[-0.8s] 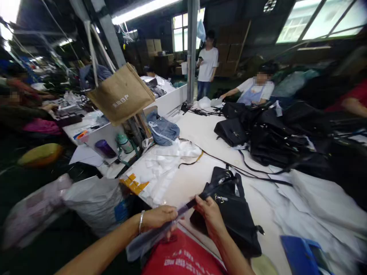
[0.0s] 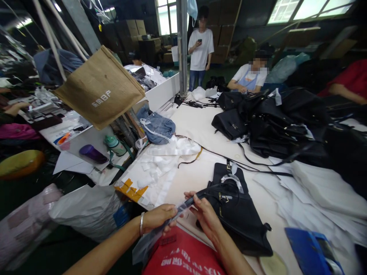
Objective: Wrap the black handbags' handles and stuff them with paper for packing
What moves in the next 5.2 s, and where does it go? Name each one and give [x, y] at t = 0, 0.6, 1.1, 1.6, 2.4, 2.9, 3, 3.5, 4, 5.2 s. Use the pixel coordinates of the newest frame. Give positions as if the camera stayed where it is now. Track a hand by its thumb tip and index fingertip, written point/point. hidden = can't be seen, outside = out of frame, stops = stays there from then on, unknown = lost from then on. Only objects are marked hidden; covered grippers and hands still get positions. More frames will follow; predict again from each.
black handbag: [236, 209] [235, 203] [240, 202] [240, 200] [241, 197] [237, 196] [237, 196] [240, 196] [240, 197] [242, 199]
clear plastic strap sleeve: [157, 231] [175, 213] [184, 201] [186, 198] [191, 193] [194, 189] [194, 188] [201, 186] [203, 184] [209, 186]
left hand: [178, 209]/[182, 217] [188, 200]/[189, 209] [197, 192]/[198, 202] [201, 188]/[201, 197] [207, 183]/[205, 192] [208, 181]/[203, 188] [209, 181]/[204, 187] [217, 180]/[213, 187] [221, 176]/[218, 185] [229, 177]/[225, 183]
right hand: [197, 196]/[192, 193] [212, 187]/[207, 188] [213, 185]/[208, 187] [212, 189]/[212, 193] [214, 184]/[215, 190] [224, 176]/[223, 176] [224, 177]/[224, 179] [226, 177]/[222, 175] [227, 185]/[220, 178] [230, 178]/[229, 183]

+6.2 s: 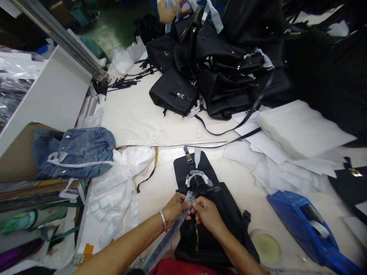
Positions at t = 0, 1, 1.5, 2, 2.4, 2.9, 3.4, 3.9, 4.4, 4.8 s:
black handbag: [211, 218] [206, 219] [206, 220] [205, 221] [207, 220] [219, 230] [205, 220] [209, 215] [211, 228] [209, 228]
clear plastic strap sleeve: [166, 240] [166, 243] [173, 233] [169, 236] [182, 216] [181, 176] [194, 159] [185, 155] stops
small white wrapping paper: hidden hidden hidden hidden hidden hidden hidden [238, 157] [241, 160] [236, 170]
left hand: [195, 202]/[193, 205] [187, 195]/[190, 204] [183, 196]/[186, 206] [185, 198]/[183, 205] [167, 259]/[171, 251] [177, 177]/[179, 183] [190, 193]/[186, 177] [194, 183]/[197, 180] [188, 218]/[189, 215] [195, 236]/[190, 228]
right hand: [193, 201]/[193, 209] [199, 196]/[199, 198] [210, 184]/[207, 182] [187, 195]/[186, 196] [200, 181]/[197, 181] [167, 225]/[168, 214] [193, 171]/[192, 168] [238, 165]/[243, 152] [250, 165]/[247, 161] [250, 182]/[250, 184]

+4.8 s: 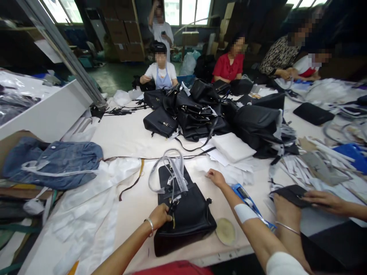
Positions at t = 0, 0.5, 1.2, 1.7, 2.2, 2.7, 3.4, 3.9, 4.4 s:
black handbag: [183, 210] [176, 224] [170, 227] [172, 225] [172, 223] [172, 224] [176, 222] [179, 224] [184, 224]
small white wrapping paper: [201, 168] [175, 199] [160, 209] [164, 207] [167, 204] [166, 208] [165, 203] [171, 205] [180, 203]
left hand: [173, 218]/[170, 213] [165, 215]/[168, 211] [162, 213]/[162, 201] [160, 202]/[167, 196] [162, 199]/[169, 193] [163, 206]/[167, 196] [171, 210]/[168, 200] [170, 206]/[172, 206] [177, 212]/[183, 206]
right hand: [209, 174]/[209, 176] [184, 197]/[181, 191] [162, 216]/[160, 203] [163, 200]/[164, 196] [167, 194]/[168, 193] [174, 199]/[169, 195] [167, 198]/[172, 203] [174, 201]/[174, 204] [182, 199]/[182, 203]

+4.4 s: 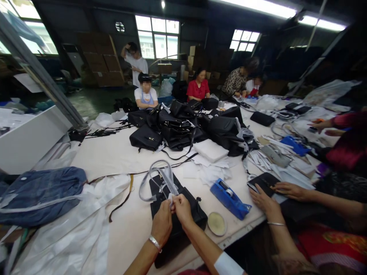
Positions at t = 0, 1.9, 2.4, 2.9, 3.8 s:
black handbag: [177, 218] [179, 220] [175, 219] [173, 218] [175, 209]
small white wrapping paper: [171, 201] [171, 211] [168, 213] [163, 211] [164, 210]
left hand: [170, 209]/[174, 204] [175, 204]/[171, 203] [172, 205]/[169, 202] [165, 200]/[166, 201] [166, 211]/[169, 214]

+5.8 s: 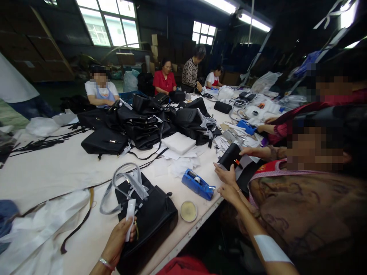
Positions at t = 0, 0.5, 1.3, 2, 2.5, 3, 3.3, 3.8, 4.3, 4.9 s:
black handbag: [146, 219] [140, 222] [137, 219] [140, 206] [142, 210] [144, 214] [142, 218] [144, 218] [143, 214] [143, 214]
small white wrapping paper: [130, 216] [132, 217] [137, 215] [131, 221] [130, 226] stops
small white wrapping paper: hidden hidden hidden [154, 168] [159, 167] [182, 182] [171, 192] [158, 189] [158, 186] [157, 182]
left hand: [134, 218]/[136, 220] [129, 218]/[127, 226] [129, 217]/[131, 219] [125, 211]/[130, 217] [139, 202]/[139, 206] [166, 197]/[166, 199] [163, 192]/[166, 191] [164, 192]/[165, 189] [163, 190]/[164, 187] [161, 184]/[166, 186]

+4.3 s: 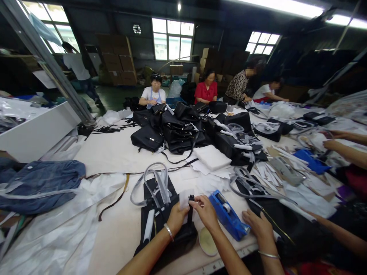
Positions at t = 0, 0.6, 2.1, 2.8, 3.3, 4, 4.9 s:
small white wrapping paper: [186, 199] [186, 196] [194, 199] [194, 203] [201, 206] [198, 212] [198, 213]
left hand: [191, 207]/[191, 202] [191, 200]/[194, 202] [199, 205]/[199, 199] [196, 203]/[197, 203] [198, 211]/[203, 205] [204, 206]/[199, 203] [205, 210]/[202, 214]
right hand: [192, 203]/[194, 202] [192, 194]/[191, 192] [197, 195]/[198, 201] [200, 196]/[200, 202] [203, 197]/[204, 205] [204, 201]/[201, 203] [202, 204]/[202, 204]

